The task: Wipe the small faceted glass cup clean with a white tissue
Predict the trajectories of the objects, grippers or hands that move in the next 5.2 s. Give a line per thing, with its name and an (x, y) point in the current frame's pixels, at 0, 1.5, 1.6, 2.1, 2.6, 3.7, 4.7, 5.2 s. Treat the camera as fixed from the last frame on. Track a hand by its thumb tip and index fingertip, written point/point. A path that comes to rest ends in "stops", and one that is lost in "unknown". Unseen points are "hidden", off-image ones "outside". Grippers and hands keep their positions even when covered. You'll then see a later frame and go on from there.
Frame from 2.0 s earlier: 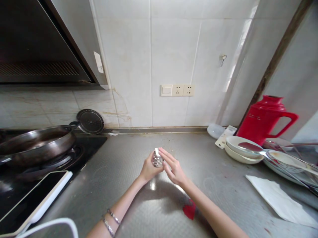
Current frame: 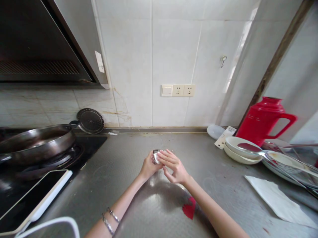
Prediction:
small faceted glass cup: (156, 157) (161, 160) (161, 158) (159, 157) (160, 160) (158, 160) (157, 158) (160, 162)
small folded white tissue: (156, 157) (162, 150) (164, 150) (163, 148) (160, 150) (157, 156) (160, 154) (161, 157)
left hand: (165, 163)/(160, 155) (167, 170)/(162, 150) (167, 170)/(162, 150) (167, 168)/(160, 150) (163, 169)/(160, 150) (165, 169)/(159, 152) (167, 166)/(160, 152) (170, 168)/(164, 156)
right hand: (165, 168)/(156, 159) (164, 151)/(159, 154) (166, 149)/(160, 152) (173, 148)/(162, 149) (165, 155)/(159, 150) (165, 163)/(158, 156) (165, 164)/(160, 154) (167, 163)/(160, 157)

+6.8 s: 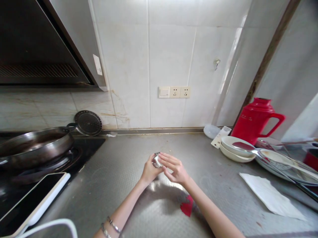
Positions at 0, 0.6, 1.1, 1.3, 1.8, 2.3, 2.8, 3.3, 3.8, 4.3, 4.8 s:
small folded white tissue: (157, 161) (159, 156) (160, 156) (161, 152) (159, 149) (160, 150) (161, 151) (160, 151) (159, 157) stops
left hand: (166, 167)/(160, 156) (163, 161)/(160, 158) (165, 162)/(160, 156) (166, 165)/(162, 157) (163, 162)/(161, 156) (163, 166)/(156, 151) (166, 174)/(157, 150) (166, 171)/(158, 152) (166, 171)/(160, 153) stops
right hand: (164, 168)/(156, 160) (165, 162)/(158, 156) (166, 161)/(160, 157) (166, 158)/(160, 153) (159, 172)/(160, 149) (160, 169)/(160, 149) (158, 164)/(158, 153) (161, 161)/(159, 152) (163, 163)/(158, 157) stops

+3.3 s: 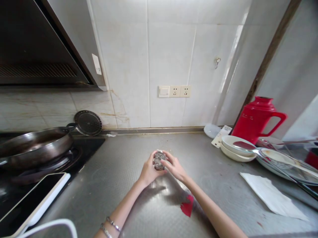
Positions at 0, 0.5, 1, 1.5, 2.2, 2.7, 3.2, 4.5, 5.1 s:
small folded white tissue: (160, 151) (159, 157) (158, 157) (158, 159) (159, 158) (161, 155) stops
left hand: (166, 171)/(158, 152) (166, 171)/(160, 153) (165, 171)/(160, 153) (165, 171)/(161, 154) (166, 171)/(161, 153) (167, 172)/(160, 153) (167, 169)/(160, 153) (167, 170)/(163, 158) (168, 172)/(162, 155)
right hand: (161, 161)/(159, 152) (163, 163)/(158, 157) (163, 166)/(157, 157) (163, 165)/(157, 158) (165, 163)/(157, 157) (167, 159)/(159, 153) (166, 160)/(158, 154) (166, 160)/(158, 157) (167, 156)/(160, 154)

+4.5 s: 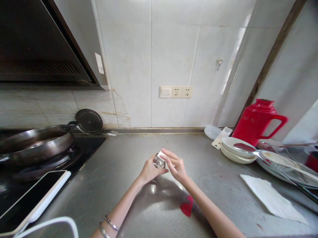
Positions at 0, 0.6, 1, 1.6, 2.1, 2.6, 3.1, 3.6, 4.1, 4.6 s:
small folded white tissue: (161, 155) (162, 154) (159, 150) (164, 148) (161, 151) (158, 155) (159, 155) (158, 158) (157, 161) (158, 158)
left hand: (168, 170)/(164, 158) (169, 172)/(163, 155) (165, 168)/(160, 152) (166, 173)/(155, 146) (166, 170)/(158, 152) (166, 168)/(159, 152) (165, 167)/(158, 152) (166, 170)/(162, 154) stops
right hand: (167, 160)/(159, 157) (168, 156)/(161, 154) (160, 167)/(159, 149) (164, 157)/(162, 148) (162, 159)/(159, 151) (162, 166)/(158, 153) (162, 167)/(158, 154) (161, 171)/(156, 159) (161, 172)/(153, 162) (162, 173)/(155, 161)

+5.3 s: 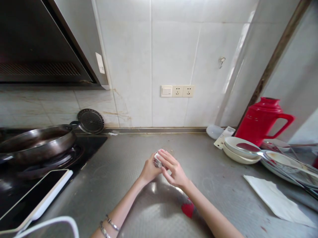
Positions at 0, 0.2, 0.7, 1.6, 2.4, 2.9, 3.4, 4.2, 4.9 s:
small folded white tissue: (158, 157) (161, 154) (161, 151) (163, 151) (161, 154) (160, 154) (160, 158) (161, 154) (162, 155)
right hand: (163, 168)/(156, 156) (167, 165)/(161, 154) (164, 158)/(160, 150) (162, 156)/(159, 152) (164, 163)/(160, 153) (164, 165)/(159, 153) (163, 168)/(157, 158) (165, 162)/(159, 153) (167, 162)/(160, 155)

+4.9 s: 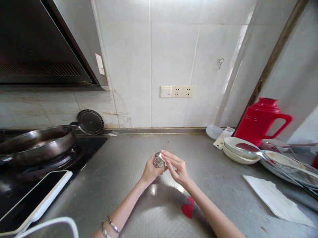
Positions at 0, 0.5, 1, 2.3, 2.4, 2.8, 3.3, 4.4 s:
left hand: (168, 167)/(163, 156) (167, 168)/(164, 157) (166, 168)/(163, 157) (165, 162)/(162, 155) (164, 161)/(162, 154) (168, 164)/(163, 157) (168, 174)/(156, 150) (168, 171)/(159, 153)
right hand: (167, 162)/(160, 156) (165, 166)/(157, 160) (164, 167)/(157, 162) (168, 161)/(161, 157) (168, 161)/(161, 156) (165, 159)/(161, 150) stops

